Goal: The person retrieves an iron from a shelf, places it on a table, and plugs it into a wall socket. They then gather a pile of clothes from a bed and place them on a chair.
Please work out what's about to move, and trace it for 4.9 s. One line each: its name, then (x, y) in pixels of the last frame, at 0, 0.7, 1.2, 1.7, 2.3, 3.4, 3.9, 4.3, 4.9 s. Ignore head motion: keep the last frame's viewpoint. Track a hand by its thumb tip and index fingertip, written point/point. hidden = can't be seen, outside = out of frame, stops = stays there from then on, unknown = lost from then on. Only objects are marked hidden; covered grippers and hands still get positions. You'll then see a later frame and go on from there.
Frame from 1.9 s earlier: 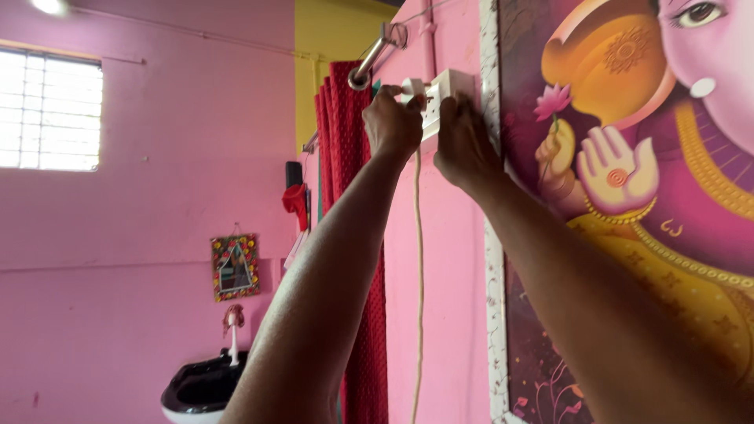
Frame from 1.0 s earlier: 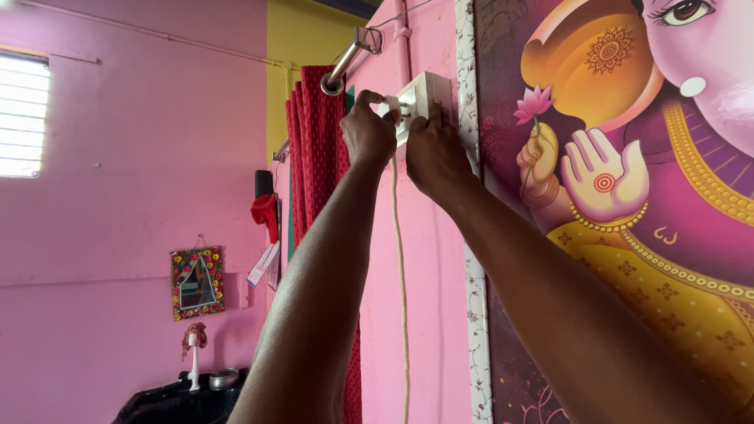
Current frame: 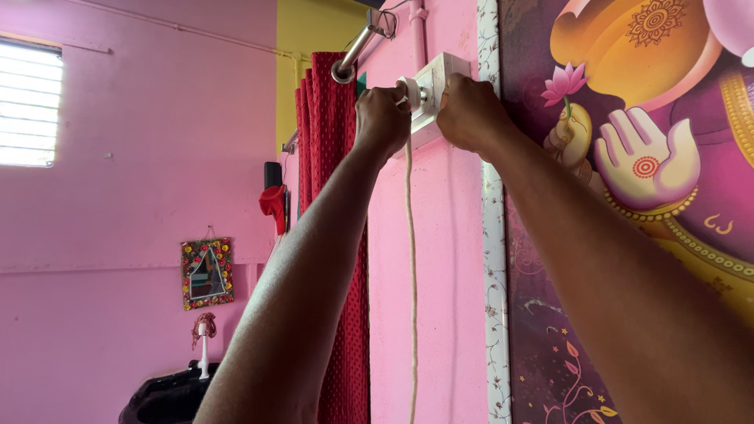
left hand: (403, 101)/(407, 94) (392, 111)/(400, 87) (394, 114)/(401, 85) (392, 115)/(408, 80) (402, 104)/(409, 80) (403, 103)/(410, 90) (393, 138)/(413, 95) (394, 139)/(411, 91) (329, 155)/(313, 108)
right hand: (448, 105)/(449, 102) (449, 111)/(448, 101) (449, 110)/(450, 106) (447, 111)/(446, 108) (448, 115)/(448, 108) (444, 112)/(446, 103) (442, 107)/(448, 100) (440, 120)/(448, 100) (363, 169)/(370, 145)

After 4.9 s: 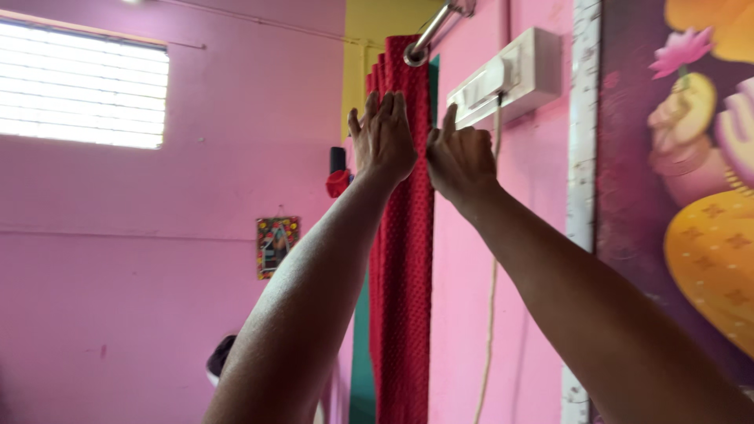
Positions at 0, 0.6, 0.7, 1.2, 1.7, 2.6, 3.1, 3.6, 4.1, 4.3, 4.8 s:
left hand: (409, 134)/(396, 88) (387, 155)/(387, 85) (387, 155)/(387, 81) (397, 151)/(395, 81) (405, 147)/(402, 76) (387, 162)/(383, 89) (350, 227)/(348, 153) (268, 349)/(263, 274) outside outside outside
right hand: (441, 148)/(450, 125) (461, 138)/(478, 125) (470, 137)/(485, 126) (472, 143)/(484, 121) (477, 139)/(487, 123) (457, 160)/(464, 140) (435, 208)/(407, 146) (351, 322)/(334, 255) outside outside outside

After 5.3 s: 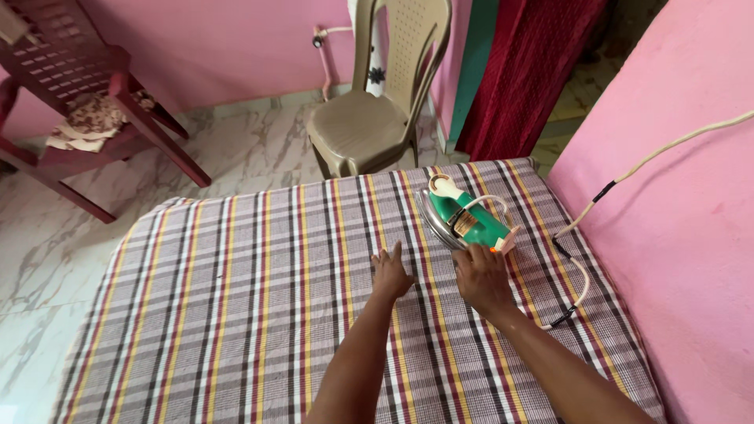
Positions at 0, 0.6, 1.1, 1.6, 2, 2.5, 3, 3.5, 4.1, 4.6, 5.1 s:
green and white clothes iron: (467, 219) (467, 219) (467, 219) (467, 219) (467, 219) (456, 221) (459, 220) (469, 185) (490, 209) (482, 210) (482, 211)
right hand: (461, 268)/(458, 257) (473, 260)/(465, 252) (515, 236)/(508, 228) (547, 266)/(550, 261) (515, 221)/(518, 222) (445, 201)/(467, 218) (457, 203)/(477, 223) (497, 180)/(493, 205) (533, 236)/(498, 226) (508, 245)/(494, 234) (482, 253)/(509, 236)

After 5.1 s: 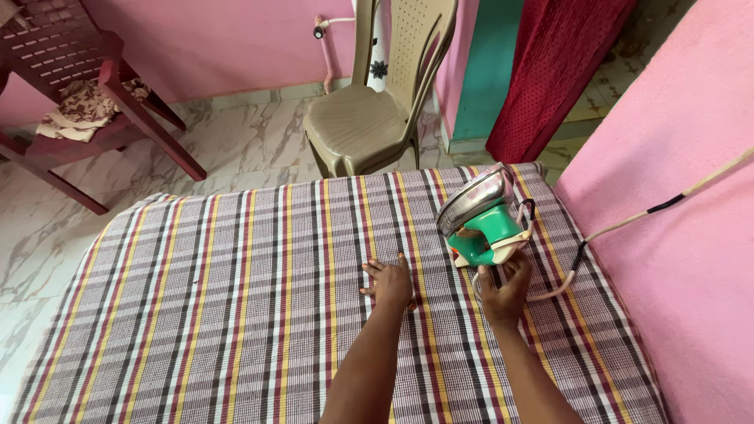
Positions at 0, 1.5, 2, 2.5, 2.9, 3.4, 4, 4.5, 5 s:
left hand: (409, 304)/(401, 252) outside/(327, 399) outside outside unknown
right hand: (481, 269)/(513, 251) outside/(458, 421) outside outside unknown

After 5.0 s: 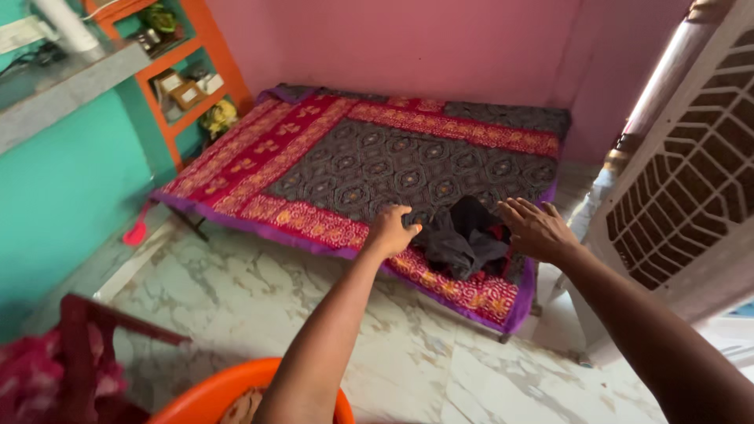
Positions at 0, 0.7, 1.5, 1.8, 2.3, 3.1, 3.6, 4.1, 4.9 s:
pile of multicolored clothes: (463, 238) (463, 238) (466, 236) (462, 238) (459, 235) (456, 254) (456, 249) (456, 260) (453, 263)
left hand: (418, 225)/(406, 207) (436, 229)/(426, 223) (456, 230)/(435, 239) (444, 246)/(439, 248) (451, 229)/(442, 240) (445, 263)/(438, 265) (442, 269)/(436, 266) stops
right hand: (514, 241)/(503, 202) (495, 238)/(498, 214) (456, 250)/(461, 245) (446, 255)/(446, 253) (464, 240)/(463, 236) (470, 229)/(485, 215) (443, 241)/(450, 234) (465, 236)/(477, 232) (466, 242)/(487, 238)

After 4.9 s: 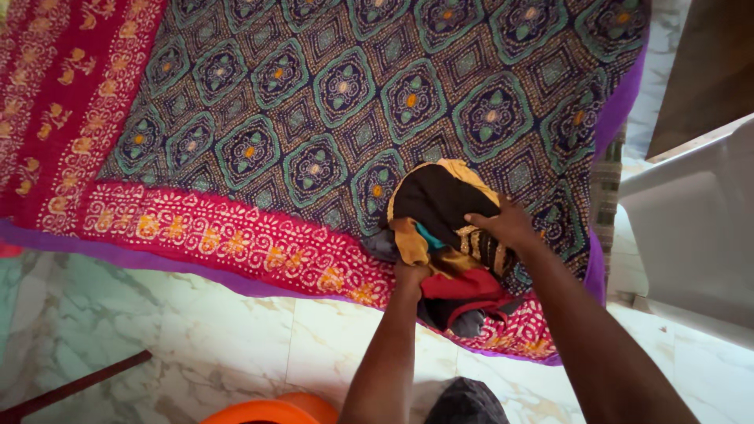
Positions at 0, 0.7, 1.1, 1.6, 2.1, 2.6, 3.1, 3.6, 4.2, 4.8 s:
pile of multicolored clothes: (447, 245) (451, 268) (496, 336) outside hidden hidden hidden hidden hidden hidden
left hand: (432, 257)/(420, 247) (416, 263)/(419, 264) (447, 303)/(454, 287) outside unknown
right hand: (466, 220)/(503, 192) (475, 271)/(496, 229) (543, 362)/(580, 310) unknown

